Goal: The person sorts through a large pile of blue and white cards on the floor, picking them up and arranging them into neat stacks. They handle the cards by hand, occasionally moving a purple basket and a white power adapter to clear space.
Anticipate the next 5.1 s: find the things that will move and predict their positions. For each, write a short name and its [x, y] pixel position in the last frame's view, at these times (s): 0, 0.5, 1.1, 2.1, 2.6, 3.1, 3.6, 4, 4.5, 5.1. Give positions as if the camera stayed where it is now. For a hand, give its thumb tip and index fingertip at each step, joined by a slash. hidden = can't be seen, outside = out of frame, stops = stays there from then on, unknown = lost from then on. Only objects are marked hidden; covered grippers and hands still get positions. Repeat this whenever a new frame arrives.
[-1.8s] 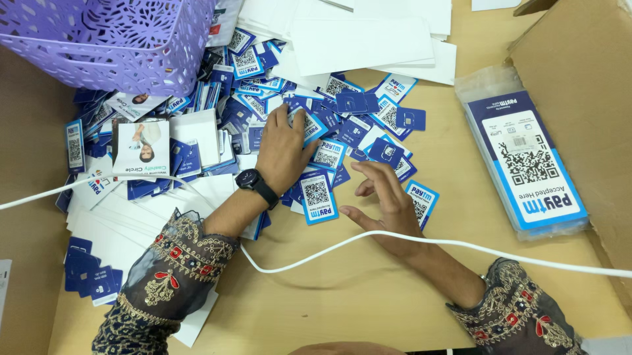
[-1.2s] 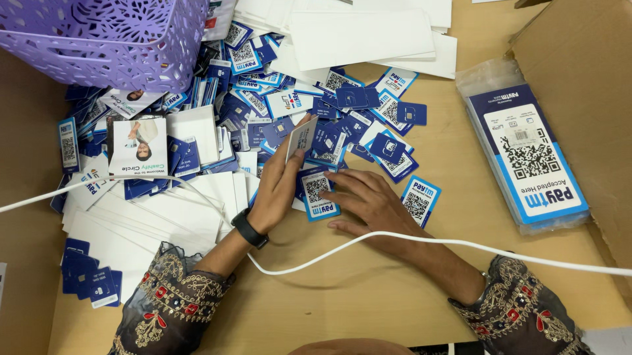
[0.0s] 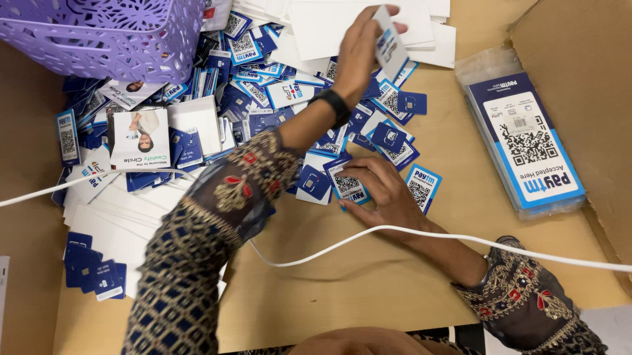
stack of Paytm cards: [391, 45] [470, 25] [396, 114] [317, 168] [334, 179] [335, 186] [336, 173] [332, 180] [333, 185] [341, 179]
Paytm QR card: [348, 182] [361, 190] [359, 194] [354, 163] [355, 154] [363, 153] [340, 172] hidden hidden hidden
Paytm QR card: [400, 154] [400, 154] [400, 154] [400, 154] [400, 154] [400, 154] [400, 154] [387, 155] [385, 164] [390, 148]
dark blue SIM card: [388, 137] [388, 137] [388, 137] [388, 137] [388, 137] [388, 137] [388, 137] [381, 140] [365, 154] [356, 168]
left hand: [373, 24]/[396, 10] [442, 19]/outside [377, 111]/[400, 77] [309, 178]/[307, 136] [332, 191]/[318, 141] [335, 187]/[330, 165] [331, 178]/[329, 157] [325, 173]/[334, 158] [325, 174]/[328, 145] [337, 185]/[328, 145]
right hand: [341, 203]/[343, 175] [352, 204]/[354, 170] [350, 202]/[355, 169] [348, 191]/[359, 148] [359, 179]/[365, 145] [382, 145]/[378, 146] [359, 165]/[356, 162] [369, 159]/[383, 131] [373, 177]/[385, 143] [397, 156]/[392, 132]

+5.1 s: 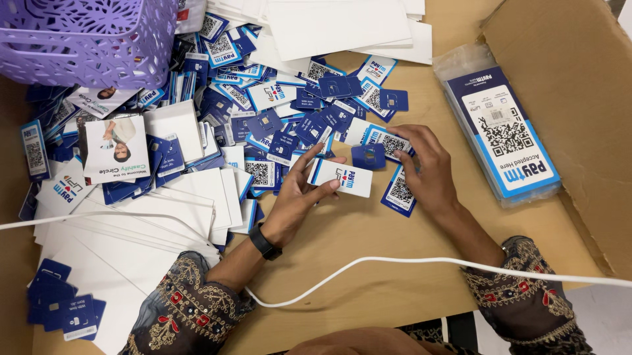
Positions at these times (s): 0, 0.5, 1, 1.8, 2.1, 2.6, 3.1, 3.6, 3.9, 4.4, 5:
stack of Paytm cards: [341, 177] [346, 182] [346, 189] [344, 184] [344, 184] [344, 183] [340, 188] [336, 183] [326, 184] stops
Paytm QR card: [389, 144] [395, 138] [347, 184] hidden hidden hidden hidden hidden hidden hidden hidden
Paytm QR card: [402, 191] [402, 191] [402, 191] [407, 188] [405, 187] [399, 150] [340, 181] hidden hidden hidden hidden
white Paytm UPI card: [357, 132] [357, 132] [357, 132] [357, 132] [357, 132] [357, 132] [357, 132] [357, 132] [378, 134] [380, 136] [365, 138]
left hand: [338, 184]/[325, 144] [339, 188]/[336, 153] [344, 196]/[343, 159] [334, 177]/[340, 156] [335, 177]/[341, 157] [330, 171]/[337, 150] [333, 175]/[339, 156] [313, 161]/[337, 153] [303, 160]/[335, 155] [307, 161]/[334, 153] [314, 164]/[329, 150]
right hand: [396, 152]/[391, 128] [402, 144]/[415, 123] [361, 208]/[366, 196] [407, 225]/[397, 151] [406, 222]/[393, 156] [389, 147]/[401, 144] [352, 195]/[355, 192] [355, 188]/[357, 174] [378, 146]/[395, 113] [376, 150]/[392, 122] [384, 141]/[378, 135]

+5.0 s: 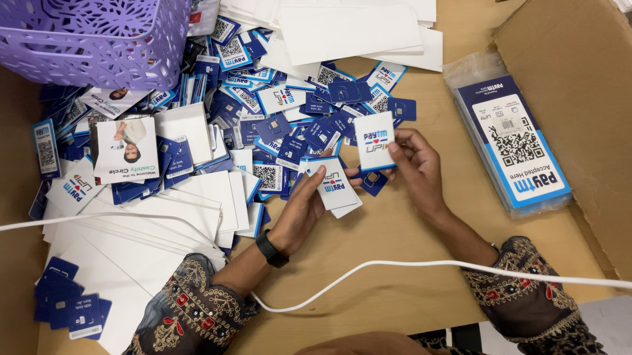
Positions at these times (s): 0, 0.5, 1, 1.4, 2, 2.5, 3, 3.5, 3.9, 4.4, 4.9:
stack of Paytm cards: [334, 186] [335, 181] [339, 186] [336, 188] [336, 188] [332, 187] [334, 188] [336, 202] [331, 196] [329, 193] [326, 185]
white Paytm UPI card: [375, 141] [349, 172] [343, 187] [339, 189] [339, 187] [332, 182] [334, 184] hidden hidden hidden hidden
Paytm QR card: [380, 102] [380, 102] [380, 102] [380, 102] [395, 142] [394, 144] [372, 161] [335, 201] [330, 196] [325, 194] [319, 185]
white Paytm UPI card: [279, 99] [279, 99] [279, 99] [279, 99] [279, 99] [279, 99] [279, 99] [279, 99] [279, 99] [279, 97] [309, 116]
dark blue SIM card: [402, 109] [402, 109] [402, 109] [419, 118] [426, 119] stops
left hand: [321, 167]/[336, 153] [326, 170]/[338, 170] [328, 174]/[346, 169] [326, 169]/[347, 168] [317, 163]/[348, 169] [318, 164]/[334, 149] [314, 163]/[337, 154] [326, 172]/[346, 165] [322, 169]/[340, 162] [317, 164]/[338, 162] [311, 158]/[333, 156]
right hand: [390, 146]/[385, 140] [363, 171]/[357, 158] [373, 157]/[382, 123] [399, 137]/[417, 106] [376, 162]/[402, 111] [385, 167]/[399, 112] [363, 190]/[384, 129] [335, 240]/[337, 172] [351, 180]/[353, 149] [295, 125]/[287, 92] [302, 133]/[298, 109]

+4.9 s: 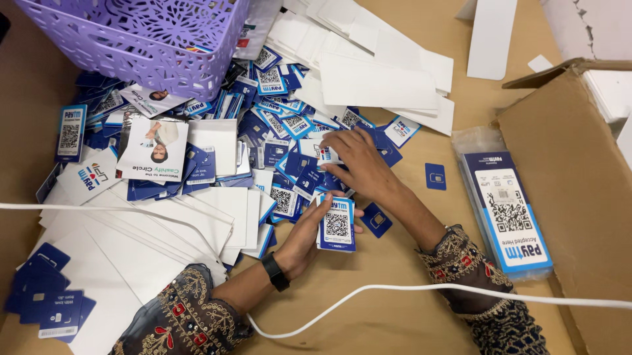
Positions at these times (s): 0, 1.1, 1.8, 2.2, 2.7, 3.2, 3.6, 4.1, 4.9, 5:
stack of Paytm cards: [337, 224] [330, 207] [335, 216] [335, 220] [336, 223] [338, 238] [339, 237] [340, 237] [345, 245] [347, 246]
white Paytm UPI card: [331, 155] [328, 198] [335, 212] [335, 215] [337, 219] [339, 233] [340, 232] hidden hidden hidden
white Paytm UPI card: [401, 130] [401, 130] [401, 130] [412, 144] [409, 172] [397, 194] [398, 195] [355, 224] [349, 243] [350, 244]
left hand: [328, 195]/[348, 196] [324, 181]/[331, 172] [343, 193]/[348, 181] [344, 197]/[348, 183] [345, 200]/[349, 184] [347, 213]/[351, 198] [347, 213]/[352, 200] [348, 212]/[352, 197] [352, 233]/[363, 217] [355, 235]/[365, 219]
right hand: [322, 169]/[323, 146] [337, 221]/[340, 194] [388, 191]/[404, 162] [397, 162]/[416, 136] [401, 188]/[428, 155] [383, 215]/[413, 174] [385, 215]/[418, 170] [350, 254]/[373, 200] [307, 199]/[306, 165] [296, 210]/[294, 167]

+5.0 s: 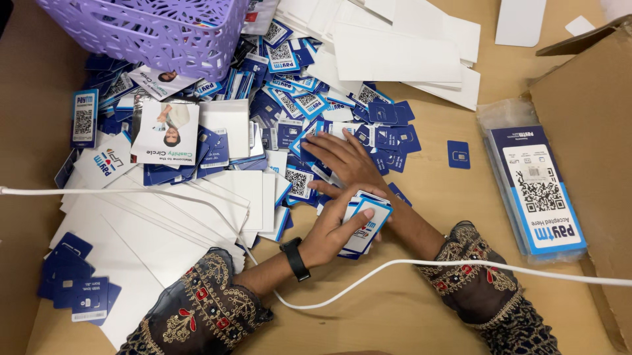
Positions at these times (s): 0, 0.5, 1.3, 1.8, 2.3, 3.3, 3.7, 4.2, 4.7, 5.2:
stack of Paytm cards: [362, 224] [362, 222] [335, 199] [345, 206] [346, 207] [350, 208] [351, 208] [360, 213] [353, 207] [363, 212]
white Paytm UPI card: [365, 222] [366, 220] [342, 195] [351, 202] [353, 203] [357, 205] [359, 205] [367, 210] [360, 204] hidden
white Paytm UPI card: hidden hidden hidden [432, 199] [425, 201] [418, 197] [422, 199] [399, 201] [402, 195] [378, 210]
left hand: [371, 212]/[382, 196] [371, 210]/[380, 195] [330, 173]/[339, 162] [342, 178]/[353, 172] [345, 182]/[355, 174] [350, 185]/[358, 176] [352, 186]/[358, 175] [369, 205]/[364, 175] [363, 200]/[358, 170] [373, 211]/[368, 178]
right hand: [309, 188]/[305, 144] [338, 214]/[327, 167] [384, 208]/[375, 184] [418, 217]/[406, 175] [399, 220]/[401, 190] [420, 192]/[434, 152] [408, 220]/[408, 175] [388, 218]/[391, 178] [387, 207]/[402, 169] [384, 206]/[387, 195]

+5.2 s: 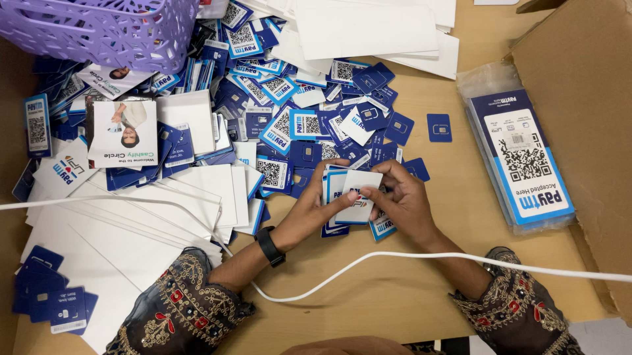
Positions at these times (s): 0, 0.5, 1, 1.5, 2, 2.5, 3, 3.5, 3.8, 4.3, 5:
stack of Paytm cards: [344, 198] [334, 190] [327, 184] [329, 184] [339, 198] [338, 191] [338, 191] [348, 199] stops
white Paytm UPI card: [358, 194] [338, 185] [330, 179] [331, 179] hidden hidden hidden hidden hidden hidden hidden
white Paytm UPI card: [364, 185] [367, 186] [365, 185] [373, 170] [359, 190] [355, 186] [355, 186] hidden hidden hidden hidden
Paytm QR card: [383, 223] [386, 178] [394, 182] [401, 197] [385, 207] [398, 176] [389, 174] [355, 193] [346, 204] hidden hidden
left hand: [352, 196]/[346, 163] [342, 191]/[336, 159] [335, 184]/[329, 155] [331, 181]/[332, 156] [347, 187]/[347, 166] [332, 177]/[336, 162] [333, 177]/[336, 162] [347, 188]/[347, 169] [350, 196]/[349, 169] [348, 192]/[346, 162] [342, 186]/[340, 153]
right hand: [364, 190]/[367, 178] [374, 181]/[377, 152] [371, 183]/[375, 170] [387, 164]/[386, 165] [375, 176]/[375, 172] [414, 153]/[412, 145] [409, 154]/[415, 144] [361, 188]/[365, 168] [355, 199]/[359, 172] [338, 240]/[342, 169] [342, 232]/[349, 168]

